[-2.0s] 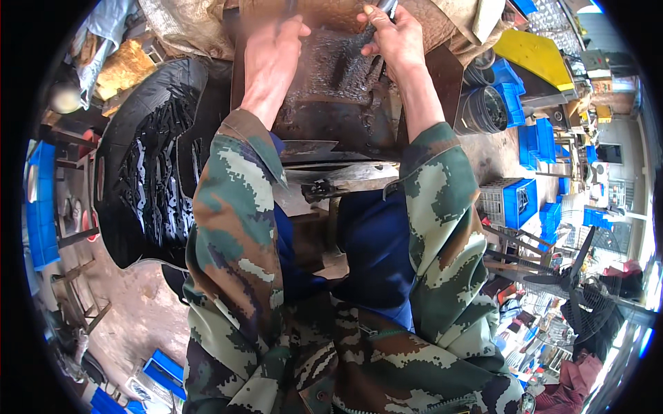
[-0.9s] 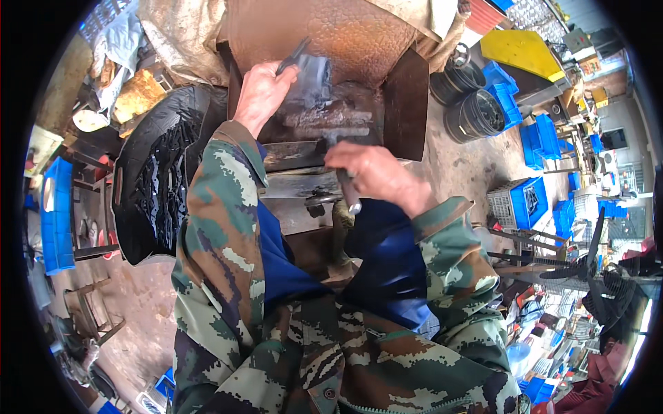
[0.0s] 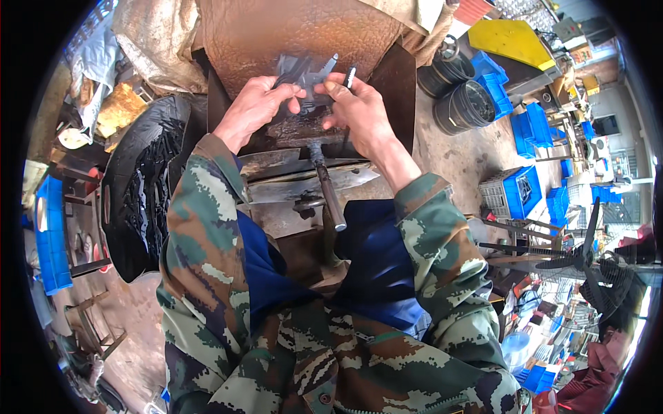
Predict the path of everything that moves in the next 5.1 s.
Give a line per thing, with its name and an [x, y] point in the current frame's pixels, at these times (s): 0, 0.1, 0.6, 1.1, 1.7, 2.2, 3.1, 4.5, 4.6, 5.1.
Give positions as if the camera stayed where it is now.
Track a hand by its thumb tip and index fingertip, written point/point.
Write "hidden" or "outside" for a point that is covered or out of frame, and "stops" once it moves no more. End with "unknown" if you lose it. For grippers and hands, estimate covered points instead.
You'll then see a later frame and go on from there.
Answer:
metal clamp fixture with lever handle: [316, 150] [316, 150] [316, 150] [316, 150] [316, 150] [312, 150] [308, 69] [306, 72] stops
black pliers-like metal tool: [348, 81] [346, 77] [360, 82] [370, 83] [357, 119] [354, 80] [348, 22] [342, 25] stops
bunch of flat metal plier blanks: [290, 73] [286, 75] [272, 82] [289, 102] [262, 79] [248, 77] [277, 45] hidden hidden [135, 207]
curved metal plier blank: [322, 72] [326, 74] [332, 95] [340, 91] hidden hidden hidden hidden hidden hidden
left hand: [297, 89]/[298, 99] [301, 91]/[305, 100] [269, 94]/[274, 101] [279, 111]/[289, 106] [254, 88]/[257, 90] [242, 88]/[244, 91] [272, 58]/[273, 59] [153, 208]/[146, 208] [152, 208]/[147, 210] [140, 216]/[138, 216]
right hand: [331, 84]/[327, 82] [328, 80]/[322, 78] [345, 81]/[335, 85] [359, 78]/[349, 88] [338, 125]/[337, 127] [336, 187]/[314, 174] [321, 24]/[323, 28] [315, 23]/[320, 25] stops

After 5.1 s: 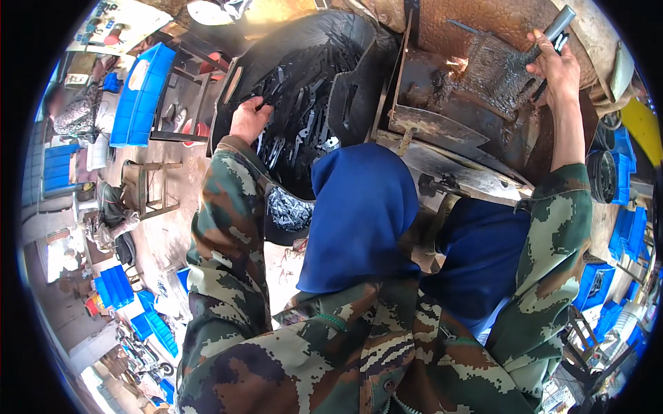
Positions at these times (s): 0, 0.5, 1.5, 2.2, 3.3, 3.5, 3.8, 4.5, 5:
metal clamp fixture with lever handle: [513, 68] [519, 68] [523, 63] [514, 89] [533, 63] [530, 64] [537, 68] [524, 76] [530, 57]
bunch of flat metal plier blanks: [266, 98] [286, 81] [304, 47] [544, 15] [545, 58] [544, 52] [523, 38] [515, 54] [514, 37]
left hand: [269, 109]/[265, 108] [286, 93]/[281, 89] [295, 64]/[306, 58] [539, 38]/[538, 28] [537, 69]/[525, 68] [533, 64]/[525, 63] [522, 50]/[515, 49] [501, 18]/[503, 21] [527, 28]/[530, 35]
right hand: [537, 31]/[535, 32] [542, 33]/[539, 35] [537, 33]/[534, 32] [537, 37]/[535, 36] [544, 37]/[541, 36] [546, 38]/[542, 36] [543, 38]/[542, 43] [535, 32]/[534, 36] [543, 36]/[545, 43]

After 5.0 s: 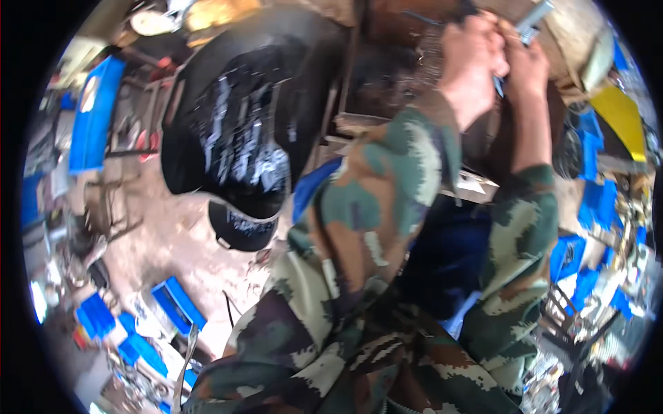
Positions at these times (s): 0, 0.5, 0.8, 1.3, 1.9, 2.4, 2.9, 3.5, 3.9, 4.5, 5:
metal clamp fixture with lever handle: [497, 50] [503, 49] [504, 39] [469, 130] [457, 152] [457, 152] [457, 152] [457, 152] [457, 152] [457, 152] [455, 142]
black pliers-like metal tool: [527, 37] [540, 43] [536, 45] [526, 75] [508, 118] [534, 103] [535, 109] [546, 121] [554, 131] [536, 148] [534, 131]
bunch of flat metal plier blanks: [482, 31] [514, 40] [514, 31] [472, 25] [435, 70] [486, 64] [441, 41] [452, 77] [449, 76] [435, 53] [433, 37]
curved metal plier blank: hidden hidden hidden hidden [465, 103] [509, 86] [504, 104] [516, 109] [525, 115] hidden hidden
left hand: [498, 22]/[501, 30] [514, 62]/[496, 58] [519, 54]/[501, 50] [473, 53]/[451, 57] [426, 80]/[420, 73] [493, 87]/[485, 95] [437, 59]/[439, 62] [437, 83]/[435, 86] [434, 79]/[434, 84] [425, 58]/[416, 57] [420, 51]/[412, 57]
right hand: [514, 28]/[514, 36] [519, 30]/[514, 31] [518, 37]/[515, 40] [467, 172]/[467, 151] [491, 124]/[485, 119] [520, 91]/[514, 85] [517, 100]/[511, 94] [535, 106]/[524, 99] [549, 115]/[537, 108] [521, 132]/[512, 133] [458, 200]/[447, 175]

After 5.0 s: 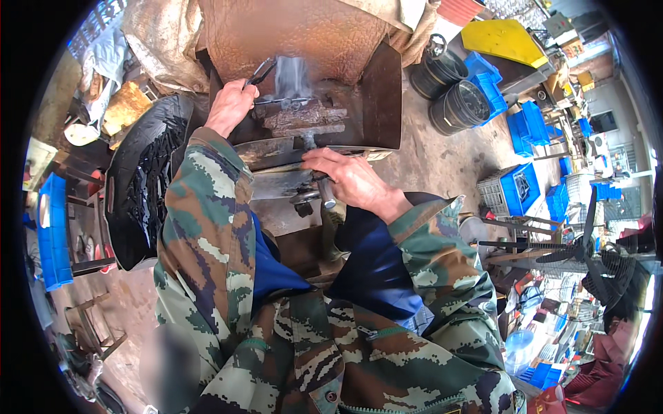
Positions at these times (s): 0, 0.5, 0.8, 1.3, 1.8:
metal clamp fixture with lever handle: [309, 139] [310, 103] [306, 77] stops
black pliers-like metal tool: [353, 87] [338, 75] [330, 25] stops
bunch of flat metal plier blanks: [260, 72] [238, 64] [255, 49] [262, 54] [265, 59]
left hand: [254, 88]/[253, 96] [248, 63]/[246, 66] [253, 63]/[250, 66] [259, 64]/[257, 65] [261, 71]/[258, 70]
right hand: [333, 181]/[310, 166] [306, 82]/[312, 75] [303, 32]/[310, 31] [303, 26]/[306, 29] [302, 25]/[304, 26]

